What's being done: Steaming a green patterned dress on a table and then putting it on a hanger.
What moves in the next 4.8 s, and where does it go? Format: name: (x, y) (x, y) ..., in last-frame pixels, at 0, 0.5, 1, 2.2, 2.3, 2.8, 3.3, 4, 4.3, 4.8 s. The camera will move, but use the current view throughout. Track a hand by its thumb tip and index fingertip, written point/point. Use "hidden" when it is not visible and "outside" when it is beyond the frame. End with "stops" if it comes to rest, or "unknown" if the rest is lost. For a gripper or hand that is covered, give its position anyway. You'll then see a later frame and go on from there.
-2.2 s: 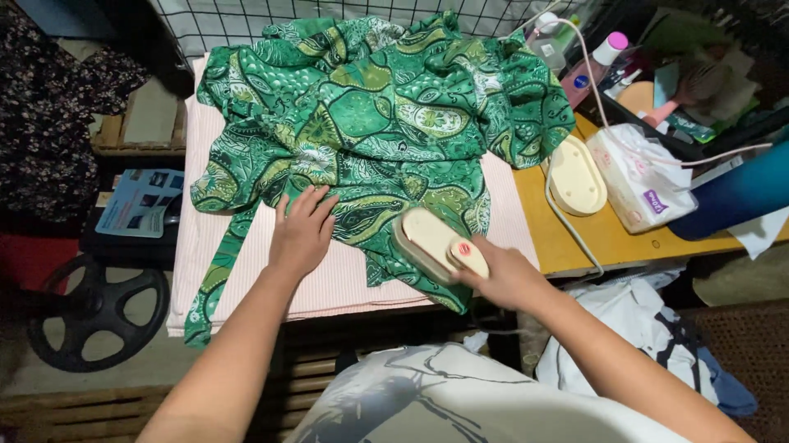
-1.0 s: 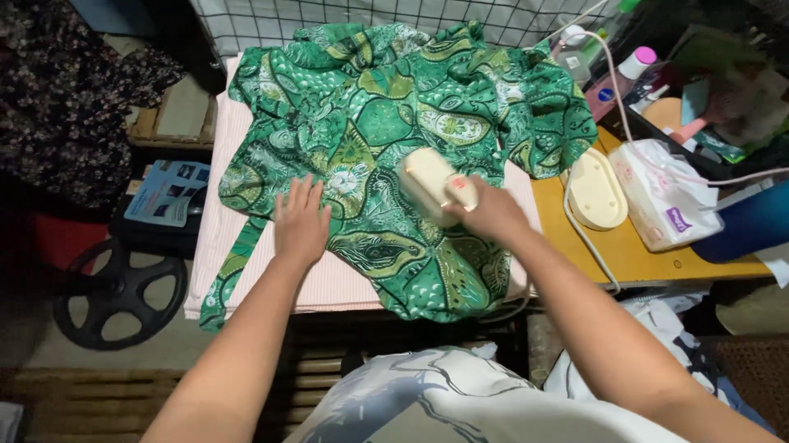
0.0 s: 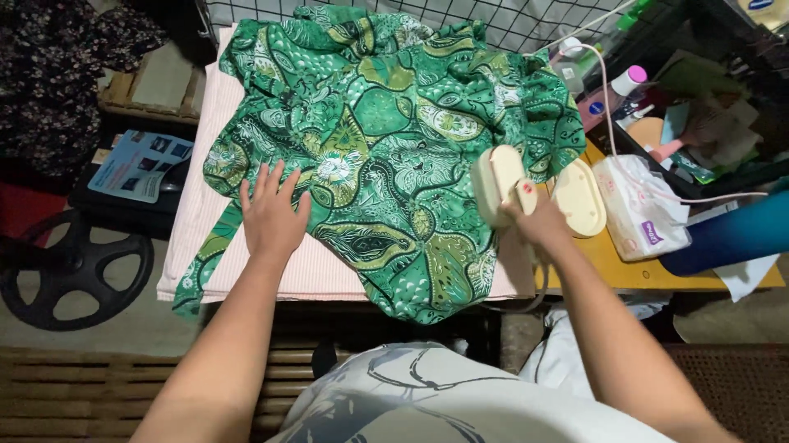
green patterned dress: (385, 141) (385, 141) (407, 122) (418, 147) (418, 147) (418, 147) (418, 147) (392, 146) (385, 154) (436, 145)
cream handheld steamer iron: (504, 185) (481, 256) (576, 226) (511, 202) (520, 180) (512, 267) (599, 183) (584, 182) (590, 190) (608, 194)
left hand: (306, 195)/(296, 171) (316, 194)/(306, 173) (504, 218)/(501, 200) (416, 214)/(400, 182) (404, 213)/(384, 183) (402, 208)/(382, 177) (393, 216)/(382, 192) (284, 188)/(237, 181) (238, 158)/(234, 165) (433, 254)/(444, 242)
right hand: (501, 206)/(524, 200) (491, 288)/(514, 278) (593, 254)/(613, 251) (542, 231)/(561, 215) (543, 206)/(560, 196) (548, 308)/(555, 282) (615, 215)/(638, 204) (595, 207)/(629, 194) (576, 172)/(603, 152) (428, 193)/(414, 162)

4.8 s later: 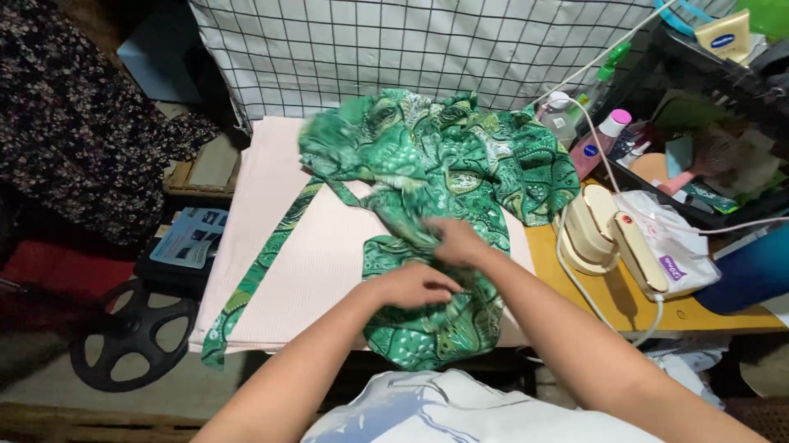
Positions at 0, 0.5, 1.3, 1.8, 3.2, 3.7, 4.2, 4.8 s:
green patterned dress: (438, 203) (437, 234) (488, 257) (497, 264) (490, 274) (505, 290) (558, 318) (549, 311)
black plastic hanger: outside outside outside outside outside outside outside (707, 436)
left hand: (445, 303)/(455, 292) (364, 239)/(374, 231) (378, 172)/(383, 159) (439, 227)/(402, 186) (423, 275)/(424, 271) (491, 240)/(507, 208) (515, 281)/(539, 291) (576, 329)/(603, 316)
right hand: (437, 247)/(422, 220) (495, 309)/(473, 309) (562, 215)/(550, 210) (564, 223)/(523, 233) (478, 223)/(484, 218) (505, 270)/(524, 270) (679, 379)/(673, 337) (683, 437)/(693, 435)

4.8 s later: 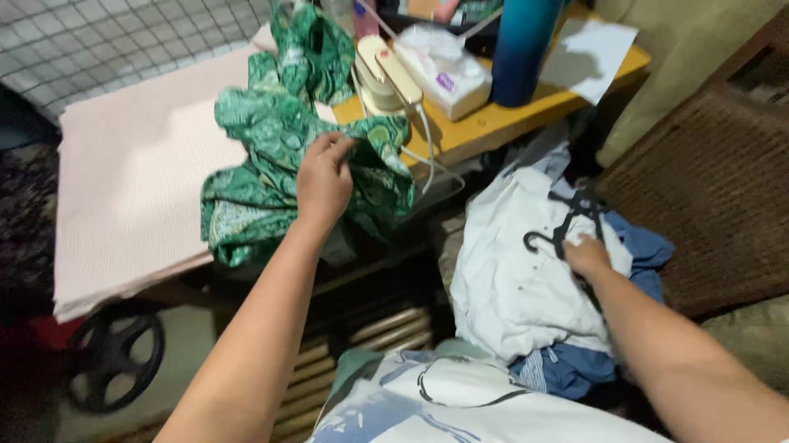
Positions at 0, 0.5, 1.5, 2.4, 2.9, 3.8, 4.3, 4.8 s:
green patterned dress: (290, 154) (328, 166) (268, 210) (90, 227) (21, 263) outside outside outside
black plastic hanger: (577, 228) (576, 238) (265, 147) outside outside outside outside outside
left hand: (339, 164)/(353, 143) (341, 200)/(361, 160) (248, 179)/(240, 158) outside outside outside outside outside
right hand: (564, 239)/(578, 235) (548, 256)/(561, 255) (267, 169)/(263, 161) (31, 169)/(70, 157) outside outside outside outside

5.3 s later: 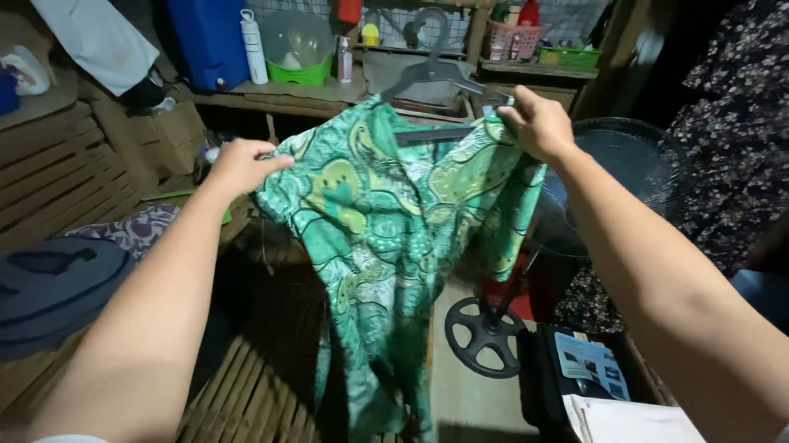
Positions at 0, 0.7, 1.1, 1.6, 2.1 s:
green patterned dress: (388, 240) (427, 218) (434, 235) (460, 215) (531, 190)
black plastic hanger: (432, 86) (479, 70) (461, 94) (517, 83) (607, 31)
left hand: (292, 169)/(281, 158) (303, 195)/(299, 183) (396, 109)/(394, 95) (455, 90)/(451, 92) (507, 200)/(502, 191)
right hand: (499, 110)/(519, 107) (534, 99)/(542, 94) (515, 123)/(515, 118) (579, 104)/(581, 101) (640, 48)/(656, 45)

